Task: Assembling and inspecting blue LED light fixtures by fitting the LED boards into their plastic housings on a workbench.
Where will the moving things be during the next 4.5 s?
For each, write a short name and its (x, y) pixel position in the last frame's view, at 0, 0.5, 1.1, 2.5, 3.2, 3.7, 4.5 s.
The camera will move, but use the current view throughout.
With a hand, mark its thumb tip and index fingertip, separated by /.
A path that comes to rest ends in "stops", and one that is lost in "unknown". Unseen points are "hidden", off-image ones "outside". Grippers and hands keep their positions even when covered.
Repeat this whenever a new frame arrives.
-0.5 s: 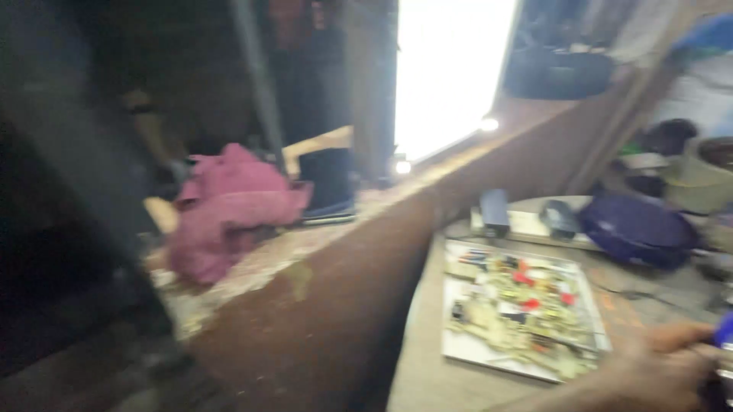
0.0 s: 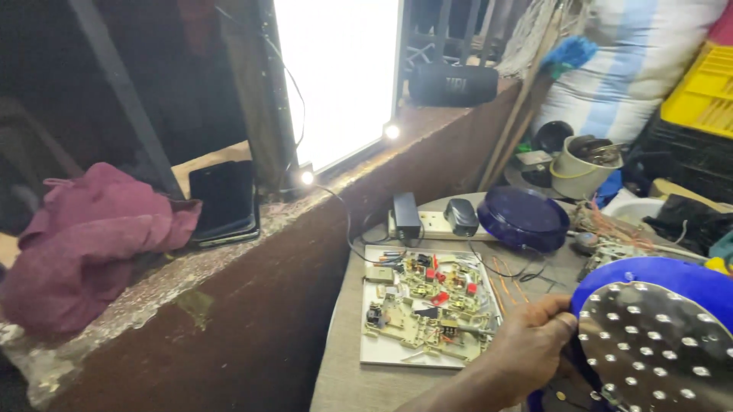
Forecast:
round LED board on blue base: (655, 338) (665, 341) (679, 343) (669, 346) (663, 345) (657, 348) (657, 348)
left hand: (576, 317)/(597, 310) (567, 313)/(585, 304) (580, 319)/(606, 310) (578, 317)/(601, 318) (579, 313)/(600, 313) (584, 327)/(609, 309) (581, 332)/(609, 304)

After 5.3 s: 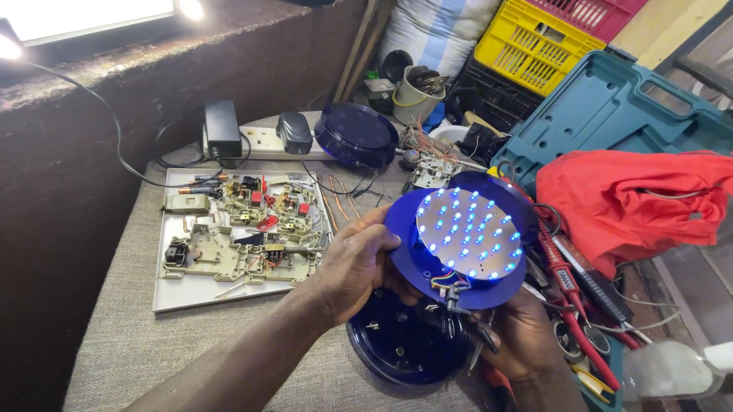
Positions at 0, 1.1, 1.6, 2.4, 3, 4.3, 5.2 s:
round LED board on blue base: (459, 244) (449, 240) (448, 240) (444, 240) (444, 238) (449, 232) (448, 238)
small clear-handled screwdriver: (476, 355) (483, 354) (482, 358) (481, 352) hidden (507, 278) (504, 284)
left hand: (396, 240)/(421, 209) (386, 237)/(407, 203) (389, 239)/(414, 207) (385, 235)/(408, 207) (386, 235)/(405, 200) (390, 233)/(408, 185) (389, 236)/(408, 191)
right hand: (482, 287)/(474, 281) (511, 288)/(496, 299) (506, 290)/(483, 283) (492, 289)/(486, 290) (490, 290)/(456, 271) (482, 294)/(466, 294) (477, 304)/(459, 274)

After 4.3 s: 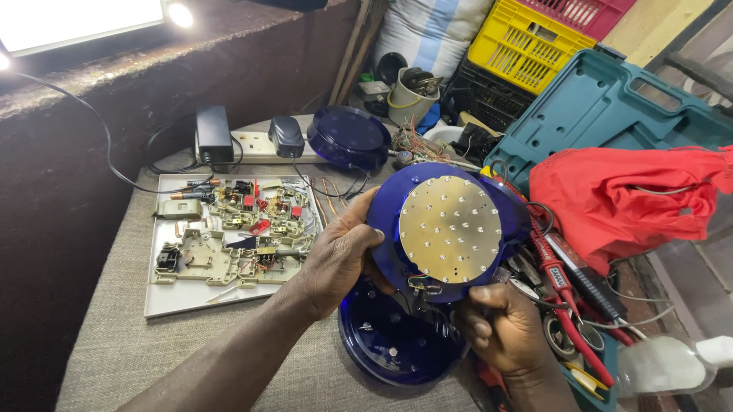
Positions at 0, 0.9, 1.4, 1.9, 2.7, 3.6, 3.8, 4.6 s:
right hand: (476, 294)/(460, 295) (472, 305)/(453, 275) (469, 304)/(461, 277) (468, 305)/(462, 278) (469, 306)/(466, 278) (470, 306)/(467, 282) (470, 307)/(463, 272) (470, 306)/(462, 273)

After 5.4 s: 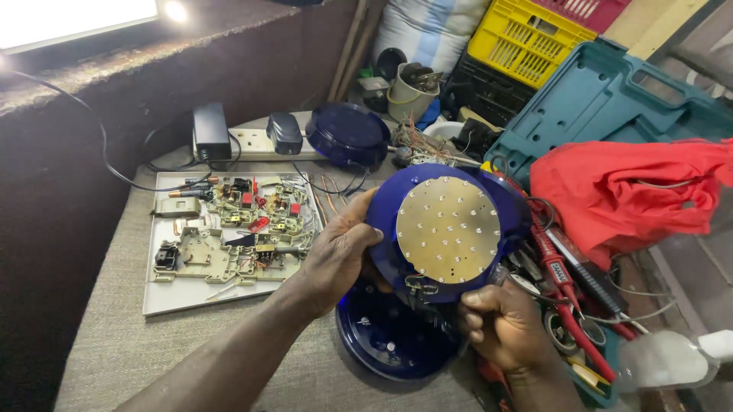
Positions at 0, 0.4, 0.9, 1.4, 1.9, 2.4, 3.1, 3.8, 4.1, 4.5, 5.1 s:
round LED board on blue base: (439, 233) (437, 232) (423, 217) (413, 202) (357, 149) (347, 142) (361, 153) (391, 182) (410, 181) (428, 165) (430, 147)
small clear-handled screwdriver: (498, 276) (496, 276) (498, 274) (510, 273) (522, 268) (474, 288) (490, 275) (483, 221) (501, 199) (514, 159) (511, 142)
left hand: (378, 233)/(399, 188) (377, 230)/(397, 185) (367, 222)/(383, 176) (360, 209)/(368, 166) (309, 171)/(314, 121) (300, 170)/(302, 115) (314, 175)/(316, 125) (345, 192)/(352, 153) (362, 201)/(362, 165) (350, 228)/(376, 231) (364, 252)/(378, 267)
right hand: (470, 303)/(466, 273) (468, 300)/(462, 276) (461, 271)/(447, 250) (475, 254)/(461, 248) (488, 256)/(474, 254) (454, 293)/(457, 283) (471, 272)/(464, 276) (450, 214)/(433, 208) (466, 203)/(454, 195) (483, 167)/(475, 162) (481, 149)/(469, 145)

